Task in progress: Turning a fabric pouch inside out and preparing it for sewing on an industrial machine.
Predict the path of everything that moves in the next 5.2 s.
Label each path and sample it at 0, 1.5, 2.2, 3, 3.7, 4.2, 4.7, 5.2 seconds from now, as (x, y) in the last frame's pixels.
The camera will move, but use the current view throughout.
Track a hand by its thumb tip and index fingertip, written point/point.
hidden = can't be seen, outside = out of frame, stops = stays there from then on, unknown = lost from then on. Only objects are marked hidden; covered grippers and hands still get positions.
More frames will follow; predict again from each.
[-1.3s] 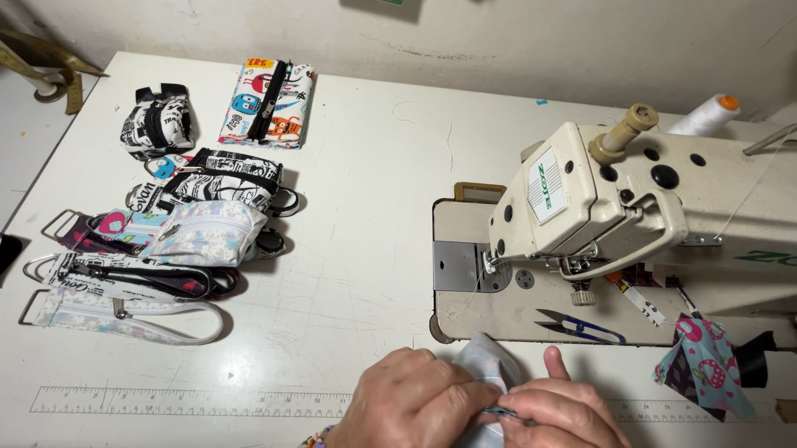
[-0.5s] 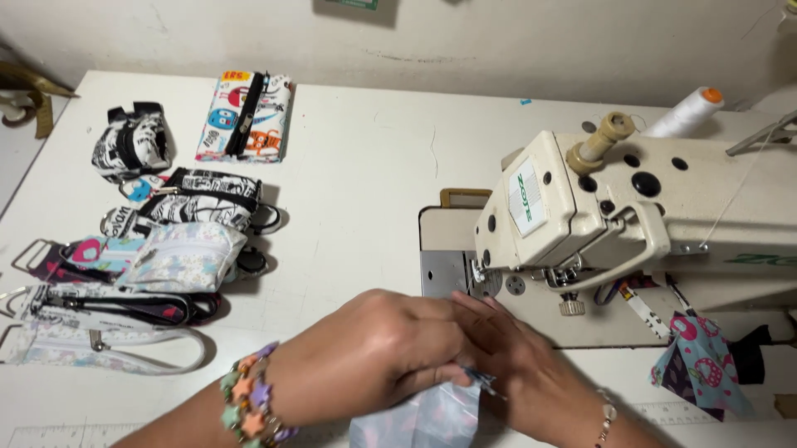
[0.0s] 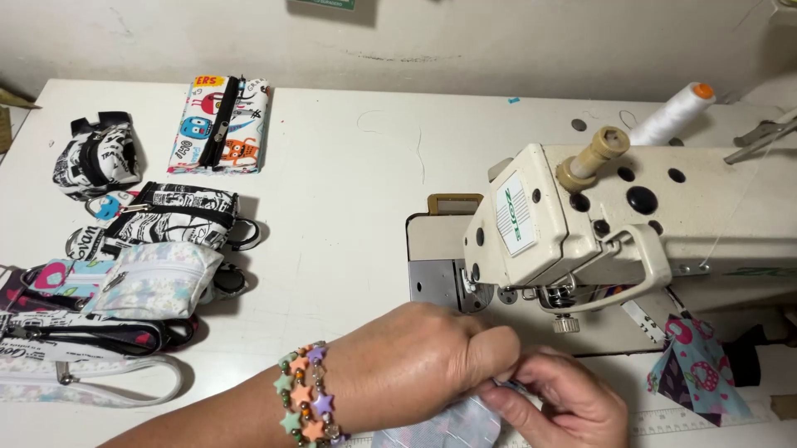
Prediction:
grey-lined zipper pouch with pink print: (448, 421) (427, 378) (409, 322) (406, 301) stops
left hand: (484, 374)/(487, 363) (463, 306)/(443, 313) (481, 350)/(484, 322) (462, 337)/(469, 320) (463, 334)/(471, 315) (462, 339)/(468, 323) (462, 337)/(465, 326) (464, 340)/(466, 331)
right hand: (485, 392)/(504, 368) (476, 365)/(463, 340) (486, 319)/(467, 308) (475, 349)/(462, 324) (480, 350)/(471, 323) (482, 345)/(473, 308) (477, 349)/(473, 313) (479, 346)/(472, 320)

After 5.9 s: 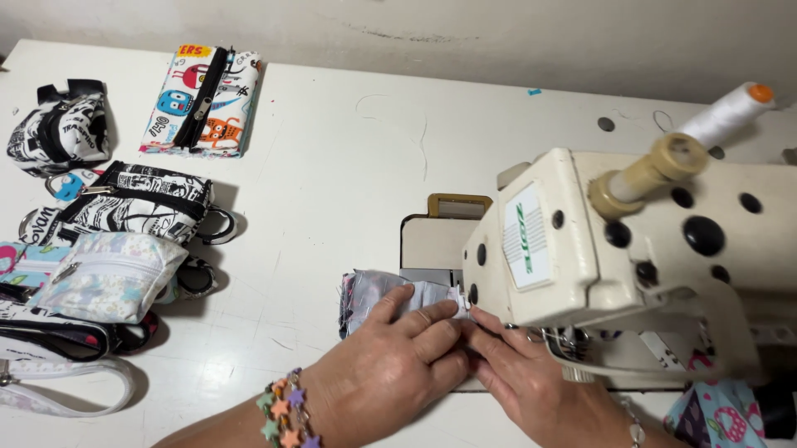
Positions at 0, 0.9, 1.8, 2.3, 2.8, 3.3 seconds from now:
grey-lined zipper pouch with pink print: (398, 302) (412, 312) (417, 316) (417, 315) (416, 308) (414, 286)
left hand: (451, 366)/(460, 356) (434, 371)/(460, 359) (446, 378)/(464, 375) (443, 376)/(461, 373) (447, 371)/(459, 365) (447, 349)/(460, 340)
right hand: (478, 367)/(467, 328) (763, 362)/outside (751, 347)/(776, 354) (747, 346)/(786, 355) (653, 367)/(675, 368) (650, 365)/(669, 368)

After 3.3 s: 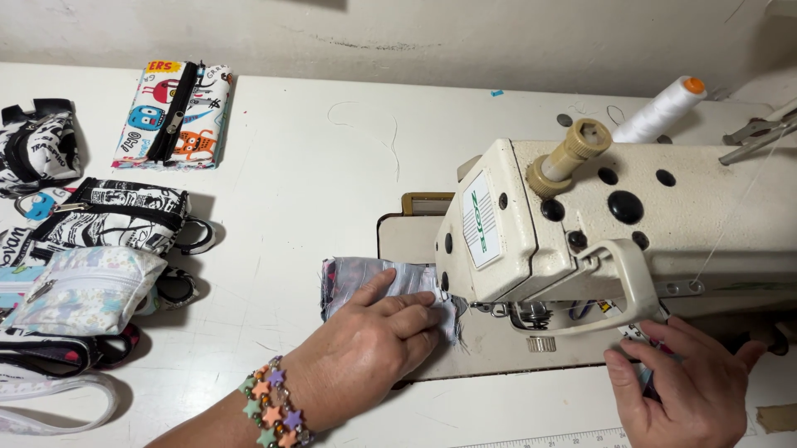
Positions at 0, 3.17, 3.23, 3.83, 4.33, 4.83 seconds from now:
grey-lined zipper pouch with pink print: (389, 289) (380, 251) (380, 251) (380, 256) (370, 248) (348, 348)
left hand: (423, 346)/(435, 337) (408, 295)/(430, 289) (407, 295)/(431, 288) (413, 308)/(434, 303) (401, 297)/(428, 278) (415, 408)/(398, 359)
right hand: (611, 347)/(628, 348) (692, 323)/(743, 326) (692, 321)/(743, 326) (692, 320)/(740, 328) (634, 340)/(663, 333) (573, 286)/(615, 332)

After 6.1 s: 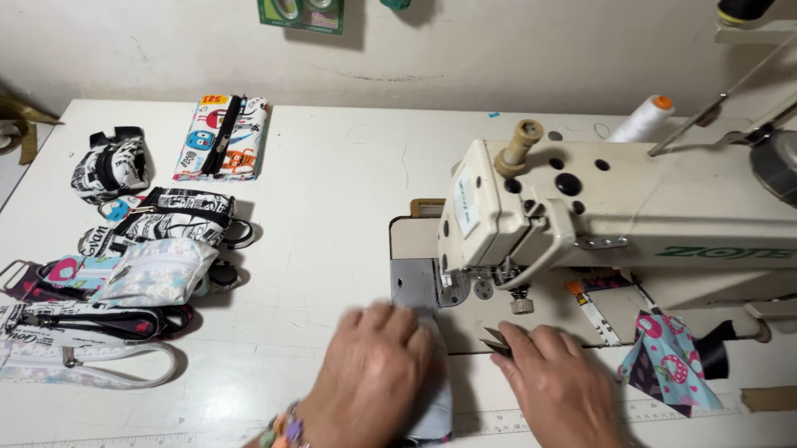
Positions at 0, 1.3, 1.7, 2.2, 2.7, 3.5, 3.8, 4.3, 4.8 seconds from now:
grey-lined zipper pouch with pink print: (426, 380) (431, 409) (404, 413) (412, 411) (410, 409) (415, 416) (417, 414) (418, 416) (441, 401)
blue thread snips: (504, 347) (527, 349) (499, 348) (467, 367) (441, 358) (436, 369) (462, 360) (447, 370) (472, 355)
left hand: (422, 347)/(423, 339) (451, 404)/(453, 394) (430, 398)/(440, 352) (434, 394)/(443, 331) (437, 395)/(448, 316) (444, 409)/(451, 305) (447, 407)/(447, 296) (450, 411)/(452, 299) (436, 387)/(434, 322)
right hand: (494, 362)/(504, 324) outside (495, 363)/(489, 321) (481, 366)/(489, 381) (449, 365)/(487, 379) (449, 369)/(493, 377) (474, 356)/(496, 380) (461, 375)/(503, 383) (481, 361)/(507, 376)

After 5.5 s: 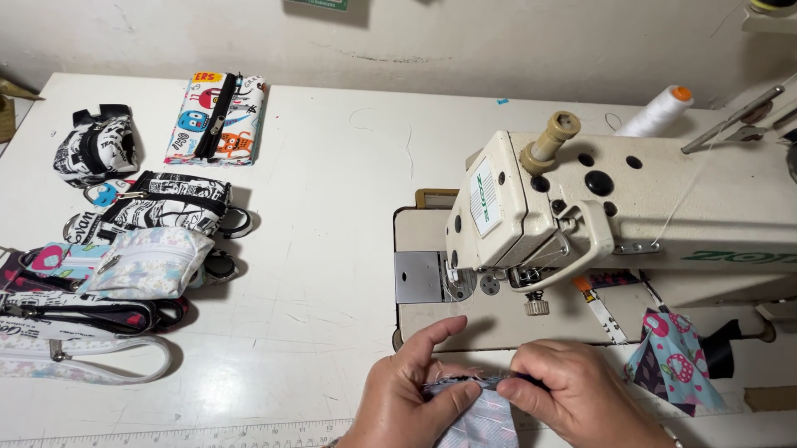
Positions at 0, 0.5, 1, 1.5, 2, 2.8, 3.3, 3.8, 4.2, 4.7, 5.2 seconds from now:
grey-lined zipper pouch with pink print: (473, 416) (474, 416) (480, 403) (479, 416) (461, 390) (447, 370) (461, 395) (465, 379) (476, 406) (457, 401) (467, 376)
blue thread snips: (523, 377) (533, 372) (546, 374) (533, 414) (549, 402) (574, 384) (581, 331) (564, 386) (553, 366) (563, 339) (565, 331)
left hand: (479, 390)/(462, 322) (474, 390)/(458, 309) (469, 392)/(472, 364) (461, 398)/(457, 385) (459, 443)/(463, 419) (471, 444)/(452, 373) (428, 366)/(421, 371) outside (432, 405)/(430, 356) (426, 374)/(422, 351) (422, 408)/(439, 352)
right hand: (503, 385)/(534, 393) (523, 404)/(520, 383) (518, 377)/(530, 380) (522, 400)/(521, 390) (496, 434)/(484, 433) (540, 367)/(539, 364) (546, 326)/(555, 306) (521, 382)/(514, 366) (532, 373)/(519, 354) (550, 340)/(567, 317) (512, 410)/(508, 378)

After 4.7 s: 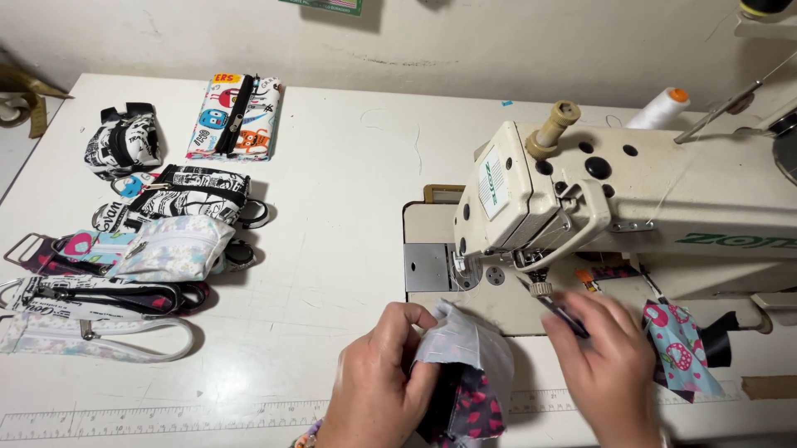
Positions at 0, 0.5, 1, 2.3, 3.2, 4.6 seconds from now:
grey-lined zipper pouch with pink print: (463, 373) (473, 349) (475, 369) (447, 349) (474, 356) (455, 381)
left hand: (433, 349)/(429, 328) (430, 378)/(447, 325) (466, 384)/(449, 327) (429, 340)/(450, 320) (465, 380)/(468, 355) (458, 415)/(480, 410)
right hand: (550, 320)/(567, 299) (515, 379)/(511, 353) (515, 351)/(507, 356) (491, 373)/(495, 346) (526, 351)/(504, 337) (465, 345)/(455, 347)

